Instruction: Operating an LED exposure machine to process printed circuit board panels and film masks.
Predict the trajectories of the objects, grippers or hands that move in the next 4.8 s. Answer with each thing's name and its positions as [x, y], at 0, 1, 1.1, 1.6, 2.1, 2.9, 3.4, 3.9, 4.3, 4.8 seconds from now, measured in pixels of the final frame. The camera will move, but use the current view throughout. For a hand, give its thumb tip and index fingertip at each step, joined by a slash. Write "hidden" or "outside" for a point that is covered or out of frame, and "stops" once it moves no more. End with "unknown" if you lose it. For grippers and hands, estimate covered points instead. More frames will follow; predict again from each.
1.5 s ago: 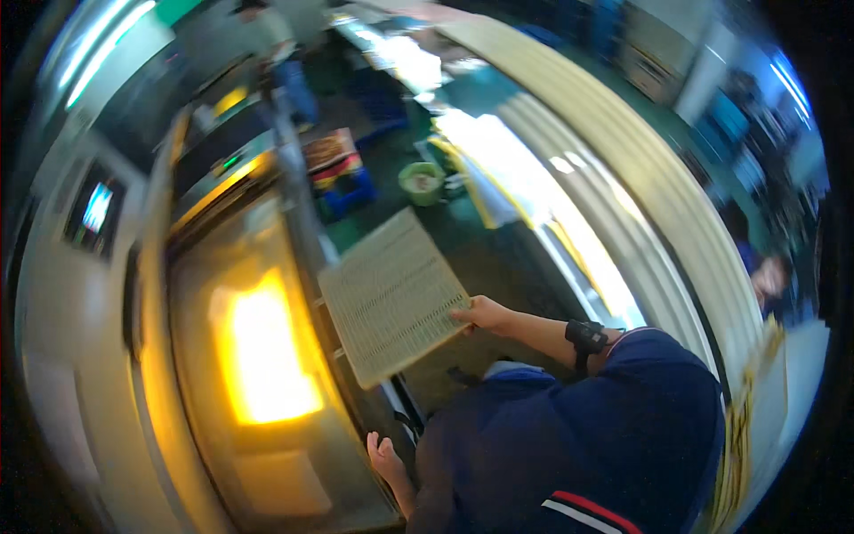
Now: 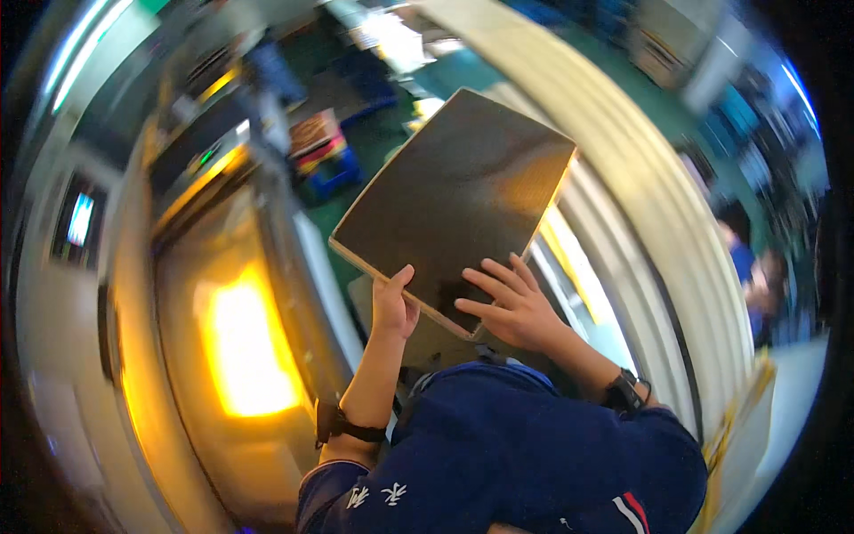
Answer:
circuit board panel with film mask, dark on one side: [456, 207] [266, 455] [254, 453] stops
yellow squeegee with blue edge: hidden [291, 326] [291, 326] [291, 326] [291, 326] [291, 326] [291, 326] [291, 326] [340, 254] [283, 214]
exposure tray with hinged clear lid and handle: [233, 354] [233, 354] [233, 354] [233, 403] [260, 371] [251, 361] stops
left hand: [407, 266]/[407, 250] [289, 437]/[288, 443] [298, 441]/[288, 450] [306, 429]/[290, 437] [303, 394]/[288, 389] [317, 414]/[296, 422] [319, 389]/[295, 429] [321, 389]/[297, 430] [318, 392]/[293, 433] [301, 382]/[279, 418]
right hand: [490, 321]/[462, 304] [198, 345]/[167, 344] [140, 322]/[107, 317] [198, 282]/[181, 283] [345, 308]/[337, 298] [349, 311]/[339, 308] [330, 277]/[319, 272] [330, 273]/[325, 273] [376, 235]/[374, 238] [349, 188]/[341, 188]

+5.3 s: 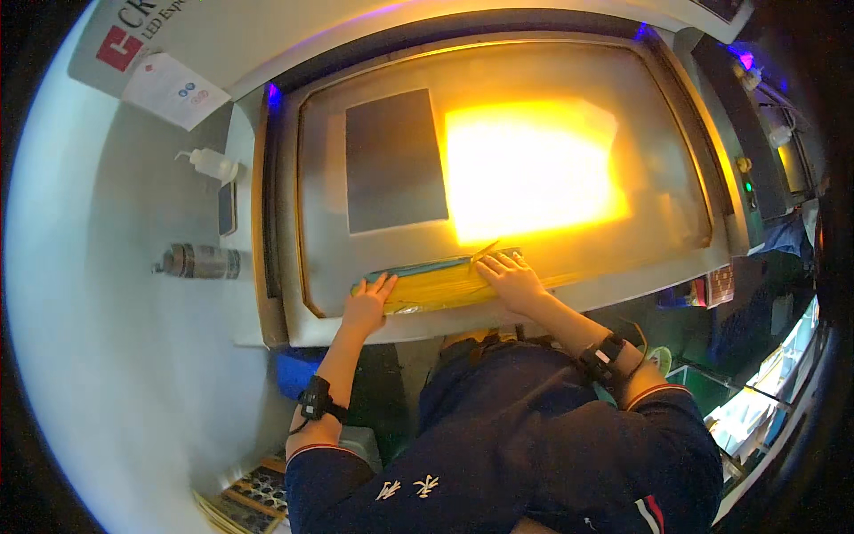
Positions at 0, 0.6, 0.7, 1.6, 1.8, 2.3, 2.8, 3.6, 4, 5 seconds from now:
yellow squeegee with blue edge: [435, 283] [405, 93] [405, 90] [391, 157] [387, 103] [375, 149] [428, 299] hidden hidden hidden
left hand: [382, 314]/[394, 278] [356, 107]/[367, 89] [357, 105]/[369, 86] [338, 170]/[351, 145] [338, 117]/[349, 96] [324, 162]/[329, 144] [365, 322]/[382, 285] [501, 340]/[495, 322] [467, 328]/[466, 320] [470, 373]/[454, 364]
right hand: [500, 286]/[481, 264] [457, 84]/[432, 69] [458, 84]/[433, 68] [440, 156]/[420, 130] [435, 104]/[410, 76] [415, 138]/[397, 120] [484, 300]/[459, 280] [646, 376]/[646, 348] [656, 349]/[655, 339] [733, 210]/[748, 200]

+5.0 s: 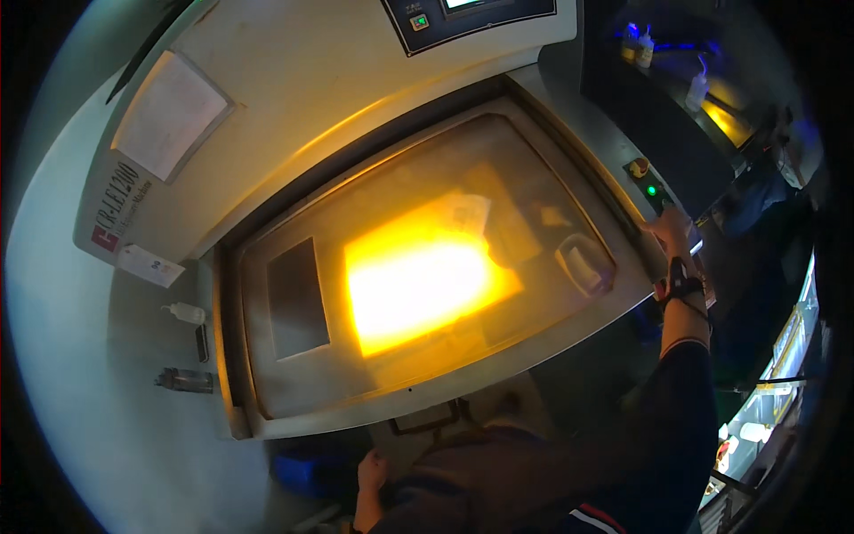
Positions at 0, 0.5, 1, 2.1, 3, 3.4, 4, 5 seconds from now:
dark circuit board panel with film mask: hidden hidden hidden hidden [250, 266] [250, 266] [250, 266] [346, 338]
exposure tray with hinged clear lid and handle: [420, 274] [420, 274] [420, 274] [388, 229] hidden hidden hidden hidden
exposure tray with hinged clear lid and handle: hidden hidden hidden hidden [318, 233] [357, 265] [237, 344] outside
left hand: [389, 456]/[380, 449] [316, 405]/[311, 398] [330, 370]/[310, 351] [375, 400]/[352, 387] [353, 444]/[346, 436] [295, 433]/[306, 424] [193, 439]/[203, 408] [325, 408]/[310, 378]
right hand: [654, 229]/[675, 205] [506, 367]/[611, 163] unknown

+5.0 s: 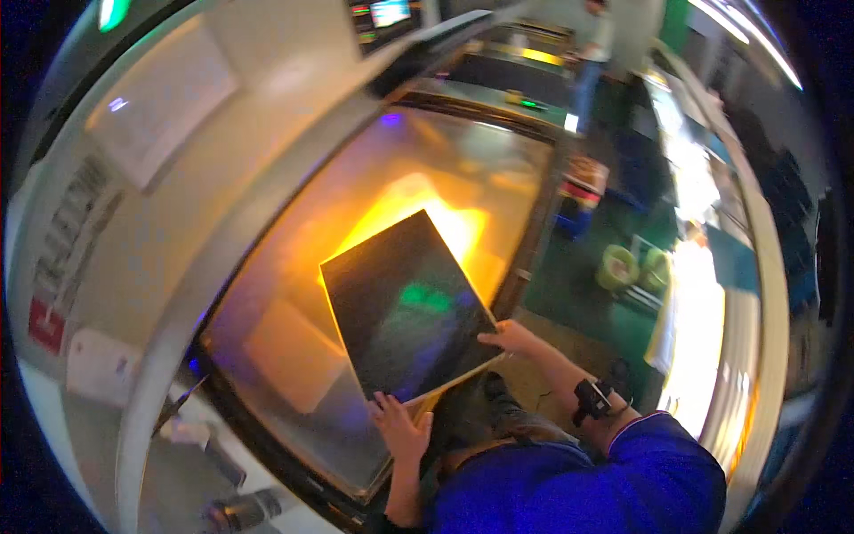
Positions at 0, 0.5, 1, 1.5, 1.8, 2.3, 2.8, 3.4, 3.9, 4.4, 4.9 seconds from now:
dark circuit board panel with film mask: [408, 307] [682, 411] [666, 512] [675, 513] [680, 514] hidden hidden hidden hidden hidden hidden
patterned circuit board panel with yellow-edged film: hidden outside outside [711, 507] [673, 343] [331, 328] [312, 324] stops
exposure tray with hinged clear lid and handle: [254, 227] [254, 227] [254, 227] [254, 227] [254, 227] [254, 227] [254, 227] [361, 262] [384, 268] [396, 267] [396, 267]
left hand: [428, 412]/[389, 396] [492, 407]/[474, 376] [716, 474]/[712, 456] [683, 466]/[685, 466] [575, 385]/[585, 377] [395, 356]/[393, 354] [378, 361]/[351, 351] [409, 368]/[383, 362] [444, 336]/[427, 324] [417, 360]/[389, 347] [416, 373]/[385, 362]
right hand: [478, 338]/[491, 342] [615, 477]/[605, 478] [642, 511]/[631, 503] [613, 495]/[604, 486] [606, 466]/[599, 461] [544, 378]/[538, 375] [524, 165]/[529, 103] [544, 218]/[551, 199] [536, 320]/[536, 303] [534, 307]/[532, 306] [514, 299]/[505, 287]

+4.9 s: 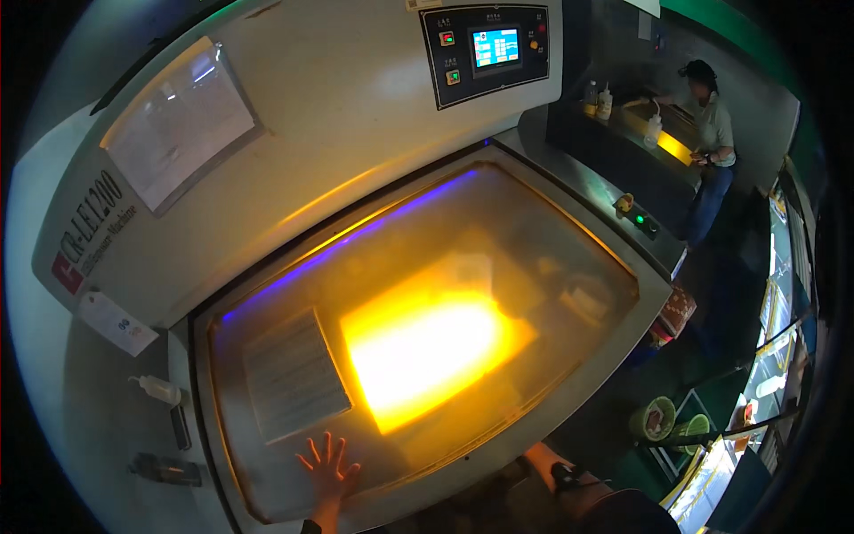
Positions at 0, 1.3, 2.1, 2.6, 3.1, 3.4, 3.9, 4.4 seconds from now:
yellow squeegee with blue edge: hidden [670, 459] [303, 471] [223, 310] [273, 409] [320, 433] [256, 278] [332, 454]
left hand: [360, 464]/[340, 439] [365, 461]/[346, 436] [308, 499]/[304, 475] [238, 356]/[240, 332] [283, 459]/[286, 439] [318, 491]/[316, 461] [258, 314]/[259, 294] [330, 490]/[327, 462]
right hand: [507, 432]/[505, 416] [653, 489]/[663, 478] [397, 458]/[370, 445] [309, 312]/[282, 302] [378, 414]/[349, 405] [406, 447]/[381, 431] [339, 273]/[315, 266] [415, 435]/[390, 423]

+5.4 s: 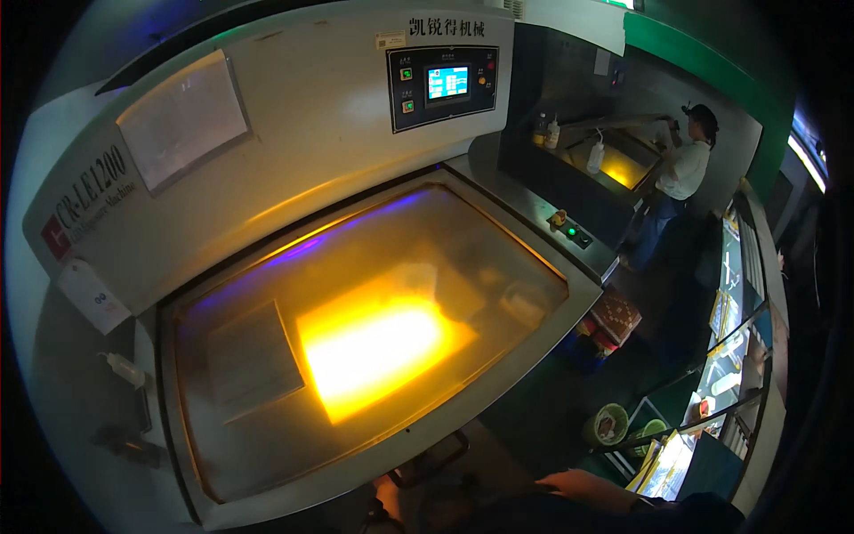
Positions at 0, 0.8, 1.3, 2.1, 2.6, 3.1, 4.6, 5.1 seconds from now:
exposure tray with hinged clear lid and handle: [367, 340] [367, 340] [367, 340] [367, 340] [367, 340] [367, 340] [325, 322] [293, 284]
left hand: [408, 489]/[406, 476] [395, 490]/[395, 482] [418, 484]/[380, 474] [431, 489]/[370, 489] [418, 492]/[358, 495] [369, 500]/[356, 493] [353, 490]/[362, 481] outside
right hand: [547, 495]/[534, 480] [526, 407]/[518, 401] [577, 253]/[585, 241] [570, 256]/[582, 245] [572, 249]/[584, 239] [482, 360]/[476, 344] [408, 401]/[403, 378] [348, 307]/[345, 288]

